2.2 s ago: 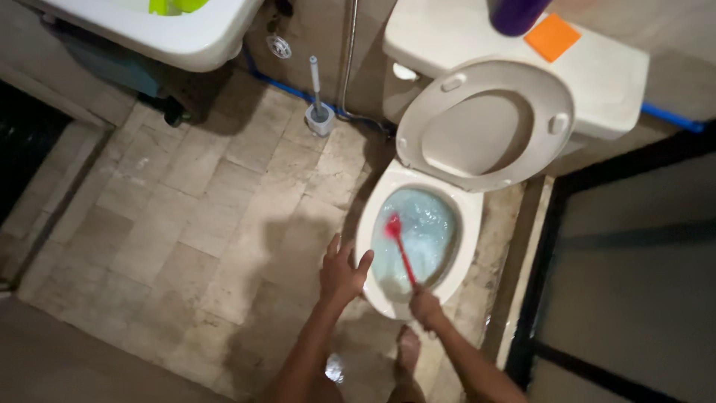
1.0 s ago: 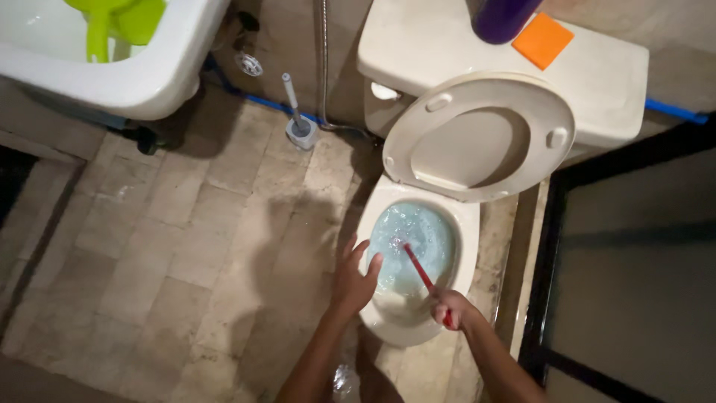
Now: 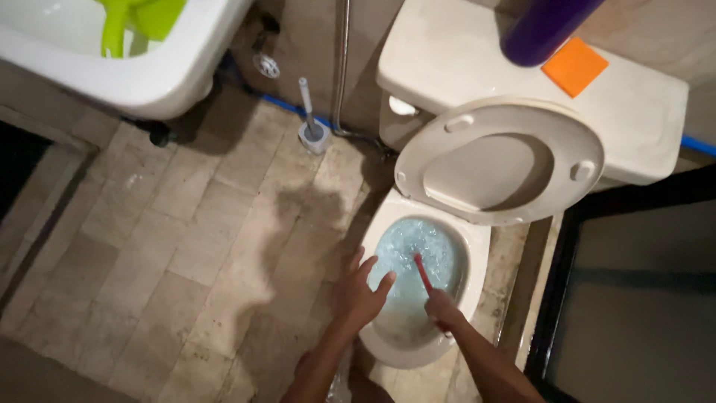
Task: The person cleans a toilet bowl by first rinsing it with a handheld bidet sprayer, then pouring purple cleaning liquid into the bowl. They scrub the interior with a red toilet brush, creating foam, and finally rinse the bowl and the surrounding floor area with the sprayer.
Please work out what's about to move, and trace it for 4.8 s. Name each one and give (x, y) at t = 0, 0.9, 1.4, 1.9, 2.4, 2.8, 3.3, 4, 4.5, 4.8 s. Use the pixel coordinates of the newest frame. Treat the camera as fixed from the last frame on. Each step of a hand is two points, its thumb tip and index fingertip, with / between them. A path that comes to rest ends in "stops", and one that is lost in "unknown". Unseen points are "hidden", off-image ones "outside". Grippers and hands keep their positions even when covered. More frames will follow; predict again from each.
red toilet brush: (428, 285) (464, 277) (414, 344) (420, 324) (459, 330) (447, 332) (444, 313) (430, 250) (398, 348) (377, 302)
left hand: (391, 275)/(374, 258) (383, 266)/(367, 245) (375, 264)/(359, 243) (370, 263)/(354, 245) (358, 263)/(342, 245) (348, 260)/(332, 242) (322, 281)/(306, 263) (329, 278)/(313, 261) (355, 277)/(338, 257) (363, 278)/(347, 260)
right hand: (433, 314)/(433, 314) (494, 320)/(494, 304) (418, 363)/(418, 353) (434, 353)/(432, 329) (481, 339)/(477, 326) (471, 353)/(467, 339) (449, 350)/(450, 334) (438, 269)/(431, 258) (405, 363)/(403, 351) (382, 324)/(378, 328)

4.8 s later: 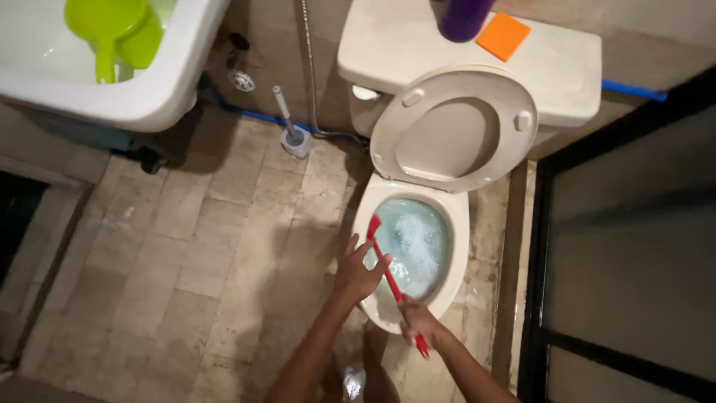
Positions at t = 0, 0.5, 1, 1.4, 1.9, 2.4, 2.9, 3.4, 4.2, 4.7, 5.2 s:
red toilet brush: (395, 289) (394, 291) (406, 313) (452, 273) (434, 339) (432, 291) (440, 282) (420, 289) (527, 334) (469, 372) (438, 320)
left hand: (388, 260)/(369, 244) (386, 261)/(367, 246) (388, 265)/(370, 250) (384, 272)/(370, 256) (380, 280)/(367, 264) (384, 288)/(368, 273) (388, 287)/(372, 276) (404, 276)/(388, 262) (430, 270)/(414, 256) (441, 271)/(430, 254) (437, 272)/(428, 256)
right hand: (401, 309)/(397, 315) (397, 312)/(397, 309) (406, 342)/(404, 333) (455, 284)/(461, 299) (445, 362)/(442, 358) (439, 311)/(436, 311) (435, 296)/(433, 298) (421, 311)/(419, 309) (526, 369)/(520, 352) (484, 402)/(477, 390) (433, 336)/(429, 334)

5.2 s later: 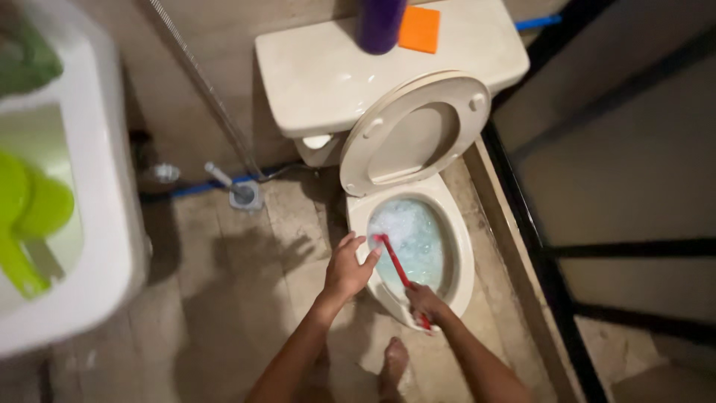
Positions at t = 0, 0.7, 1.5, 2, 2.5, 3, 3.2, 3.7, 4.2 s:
red toilet brush: (403, 275) (429, 252) (414, 257) (394, 266) (479, 308) (457, 205) (470, 211) (471, 280) (492, 279)
left hand: (378, 247)/(364, 235) (361, 265)/(346, 254) (348, 272)/(331, 263) (349, 273)/(335, 262) (356, 272)/(342, 261) (353, 274)/(339, 266) (350, 268)/(336, 261) (357, 266)/(342, 257) (363, 270)/(349, 259)
right hand: (405, 293)/(402, 291) (437, 276)/(432, 274) (417, 269)/(418, 278) (405, 284)/(406, 292) (500, 315)/(489, 303) (489, 218)/(476, 204) (500, 222)/(480, 203) (493, 292)/(486, 285) (529, 292)/(511, 276)

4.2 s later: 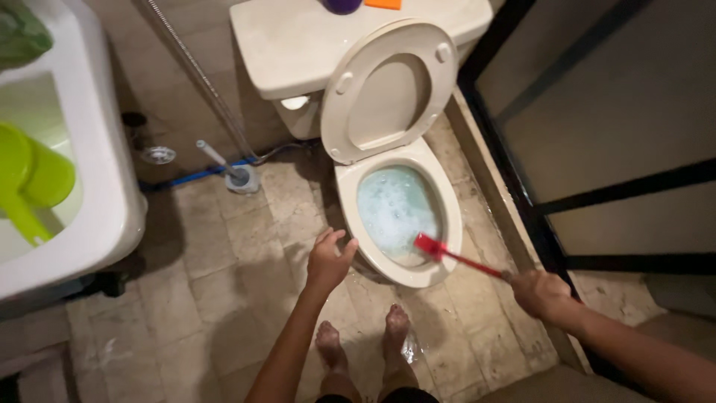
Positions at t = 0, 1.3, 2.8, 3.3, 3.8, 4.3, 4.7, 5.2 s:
red toilet brush: (488, 271) (404, 301) (429, 274) (423, 267) (448, 276) (458, 282) (463, 273) (454, 230)
left hand: (357, 243)/(344, 233) (362, 253)/(348, 243) (338, 224)/(325, 214) (362, 210)/(347, 199) (382, 198)/(371, 186) (373, 185)/(362, 175) (373, 183)/(361, 173) (375, 198)/(361, 188)
right hand: (524, 285)/(507, 269) (415, 312)/(413, 307) (451, 287)/(440, 277) (447, 284)/(437, 275) (460, 298)/(457, 286) (472, 294)/(472, 281) (474, 281)/(476, 267) (459, 261)/(466, 240)

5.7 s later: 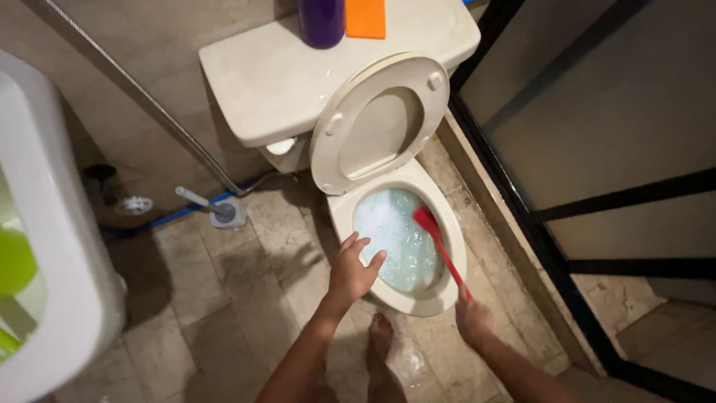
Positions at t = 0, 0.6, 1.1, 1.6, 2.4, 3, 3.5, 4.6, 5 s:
red toilet brush: (454, 271) (398, 282) (406, 256) (468, 298) (407, 293) (382, 271) (380, 266) (479, 260) (486, 280)
left hand: (383, 255)/(368, 240) (380, 250)/(365, 236) (371, 249)/(354, 236) (367, 248)/(350, 236) (361, 250)/(343, 241) (354, 251)/(336, 240) stops
right hand: (463, 301)/(469, 281) (408, 297)/(401, 292) (404, 283)/(402, 276) (492, 311)/(478, 293) (418, 305)/(413, 300) (392, 276)/(386, 276) (381, 286)/(376, 285) (496, 279)/(493, 267) (501, 294)/(495, 280)

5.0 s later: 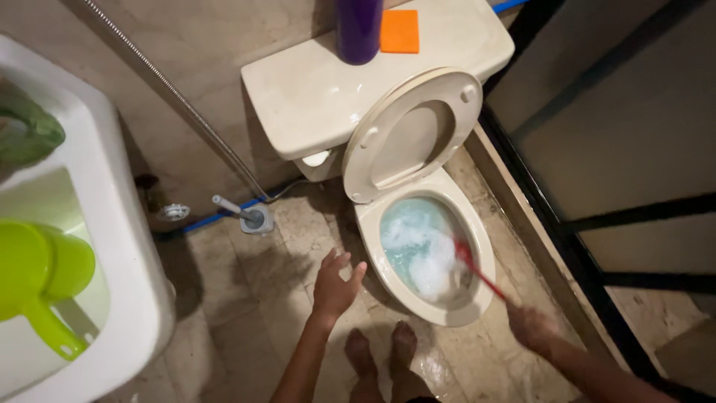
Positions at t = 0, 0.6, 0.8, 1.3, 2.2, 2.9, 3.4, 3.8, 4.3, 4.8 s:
red toilet brush: (498, 292) (435, 322) (442, 322) (402, 334) (325, 297) (375, 238) (367, 337) (383, 354) (422, 331) (438, 301)
left hand: (363, 267)/(347, 255) (369, 271)/(355, 259) (368, 271)/(351, 261) (335, 283)/(317, 276) (261, 290)/(244, 285) (230, 332)/(221, 323) (251, 352)/(234, 341) (289, 352)/(271, 338) (350, 309)/(328, 300) (377, 286)/(353, 283)
right hand: (514, 306)/(507, 292) (448, 339)/(438, 324) (459, 342)/(442, 322) (420, 343)/(401, 326) (337, 313)/(338, 314) (389, 252)/(391, 246) (394, 353)/(386, 341) (413, 378)/(407, 363) (464, 344)/(440, 326) (476, 315)/(459, 300)

